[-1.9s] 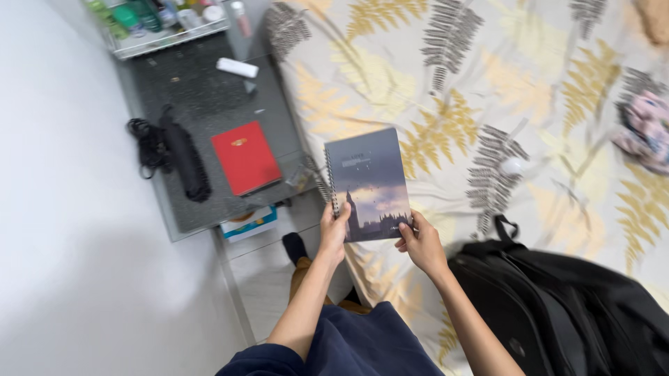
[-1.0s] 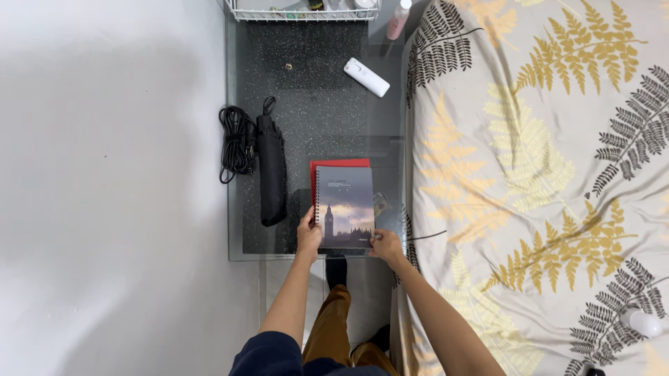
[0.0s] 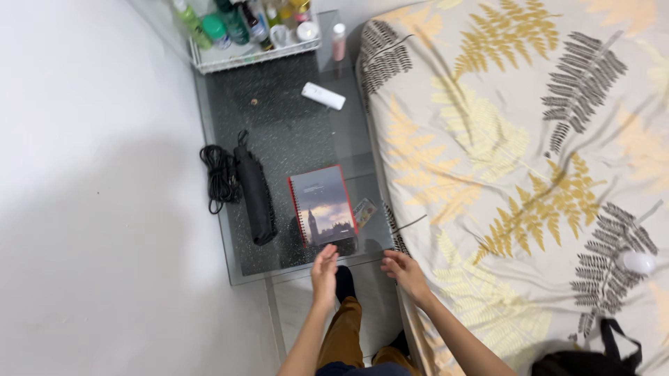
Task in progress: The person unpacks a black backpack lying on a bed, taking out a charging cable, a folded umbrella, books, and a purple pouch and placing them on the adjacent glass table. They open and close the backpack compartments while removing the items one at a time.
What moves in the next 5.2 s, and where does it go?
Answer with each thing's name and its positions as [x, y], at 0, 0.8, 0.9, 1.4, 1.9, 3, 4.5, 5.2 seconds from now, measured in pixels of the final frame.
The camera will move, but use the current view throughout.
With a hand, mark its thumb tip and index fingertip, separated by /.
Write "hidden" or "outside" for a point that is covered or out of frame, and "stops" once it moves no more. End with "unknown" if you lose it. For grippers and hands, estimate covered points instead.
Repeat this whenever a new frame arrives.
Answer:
black backpack: [585, 364] [585, 364] [585, 364] outside outside outside outside outside
left hand: [334, 257]/[330, 245] outside outside outside outside outside outside outside
right hand: [388, 258]/[384, 251] outside outside outside outside outside outside outside

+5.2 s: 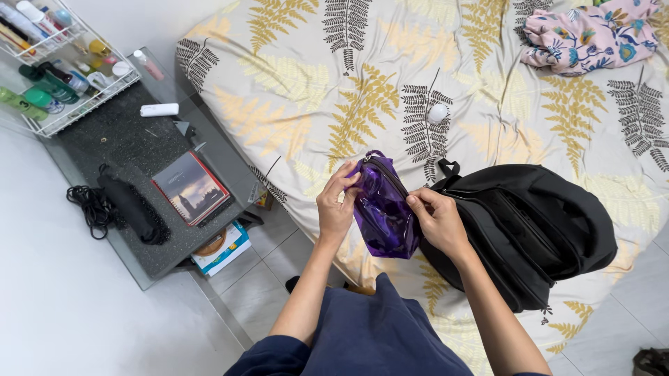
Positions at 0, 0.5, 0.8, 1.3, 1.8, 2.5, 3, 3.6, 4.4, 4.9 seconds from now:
translucent purple zip pouch: [384, 207] [351, 211] [310, 201] [215, 170] [169, 171] [172, 175] stops
left hand: [361, 185]/[359, 176] [328, 196]/[326, 190] [286, 186]/[282, 182] [193, 173]/[192, 175] [164, 187]/[168, 192] [175, 196]/[174, 200] [178, 200]/[175, 202] [166, 196]/[172, 200] [170, 178]/[165, 212] [185, 190]/[156, 202]
right hand: [409, 198]/[409, 200] [362, 183]/[361, 180] [312, 166]/[310, 167] [216, 162]/[219, 154] [177, 161]/[172, 162] [156, 187]/[150, 179] [143, 203]/[148, 198] [186, 155]/[198, 152] [185, 152]/[189, 150] [182, 152]/[167, 152]

